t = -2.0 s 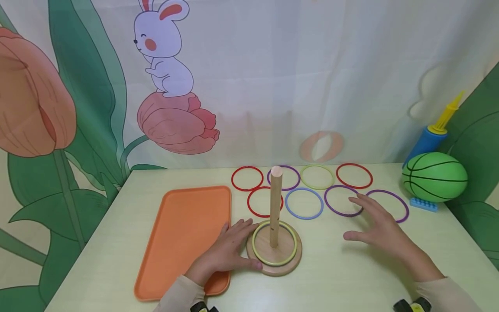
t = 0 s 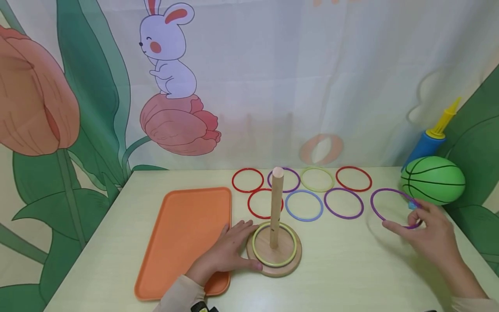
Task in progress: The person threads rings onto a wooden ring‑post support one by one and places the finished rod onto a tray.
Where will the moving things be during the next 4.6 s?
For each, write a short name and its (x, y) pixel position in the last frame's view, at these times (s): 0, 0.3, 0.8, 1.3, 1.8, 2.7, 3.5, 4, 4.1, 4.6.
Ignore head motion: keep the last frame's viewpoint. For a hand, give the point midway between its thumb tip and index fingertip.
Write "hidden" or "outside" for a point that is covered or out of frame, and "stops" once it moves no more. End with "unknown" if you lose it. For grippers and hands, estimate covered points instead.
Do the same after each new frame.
purple plastic ring: (397, 209) (394, 205) (386, 199) (373, 190) (364, 181) (337, 172) (302, 170) (288, 182) (288, 185) (286, 200)
right hand: (386, 219) (386, 217) (381, 213) (371, 205) (366, 197) (345, 189) (315, 188) (302, 201) (301, 203) (300, 217)

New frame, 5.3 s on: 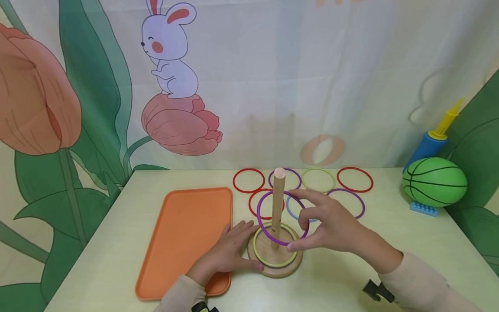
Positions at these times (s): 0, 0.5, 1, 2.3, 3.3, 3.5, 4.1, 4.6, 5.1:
purple plastic ring: (283, 218) (281, 226) (280, 232) (276, 243) stops
purple plastic ring: (345, 204) (345, 204) (345, 204) (345, 204) (345, 204) (345, 204) (345, 204) (345, 204) (359, 214)
right hand: (297, 234) (292, 241) (290, 245) (285, 252) (282, 252) (283, 251) (308, 222) (341, 204) (352, 226)

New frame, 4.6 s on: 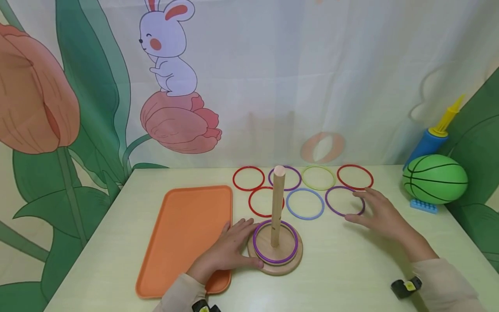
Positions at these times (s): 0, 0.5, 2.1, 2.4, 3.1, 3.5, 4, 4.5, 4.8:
purple plastic ring: (345, 201) (360, 212) (359, 204) (357, 202) (348, 190) (344, 185) (337, 181) (331, 180) (330, 180)
right hand: (341, 202) (352, 224) (348, 201) (349, 196) (340, 186) (337, 181) (330, 178) (326, 177) (324, 177)

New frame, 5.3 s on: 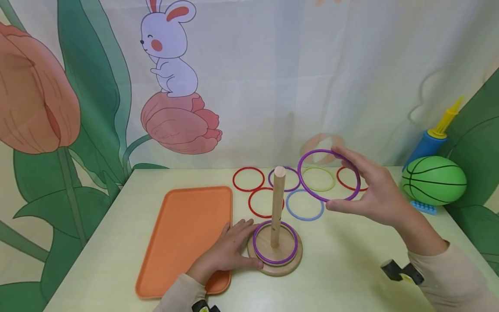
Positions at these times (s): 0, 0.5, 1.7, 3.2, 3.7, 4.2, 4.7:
purple plastic ring: (329, 176) (327, 171) (295, 174) (287, 198) (287, 203) (286, 209) (284, 214)
right hand: (324, 176) (323, 171) (295, 177) (285, 195) (284, 197) (283, 204) (281, 209)

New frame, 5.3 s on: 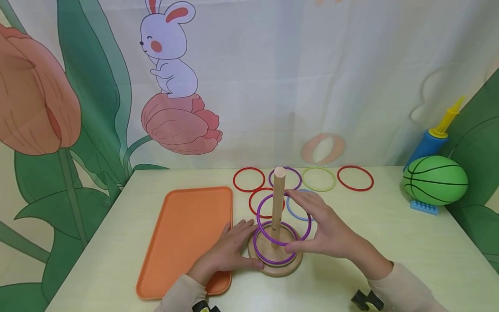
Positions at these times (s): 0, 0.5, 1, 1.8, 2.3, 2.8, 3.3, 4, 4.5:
purple plastic ring: (284, 219) (282, 226) (280, 229) (277, 234) (277, 235) (277, 238) stops
right hand: (281, 213) (280, 218) (278, 223) (273, 227) (273, 228) (273, 230) (270, 234) stops

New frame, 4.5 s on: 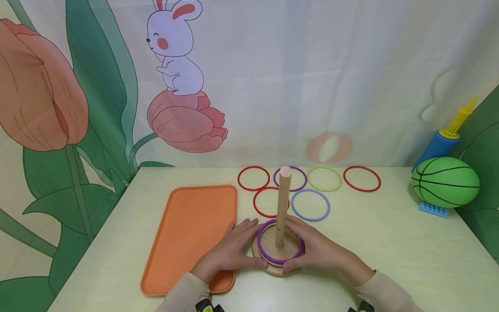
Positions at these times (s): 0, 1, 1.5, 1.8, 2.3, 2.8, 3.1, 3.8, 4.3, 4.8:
right hand: (275, 237) (277, 239) (277, 239) (276, 239) (276, 238) (277, 238) (277, 238) (277, 239) (287, 235) (326, 197)

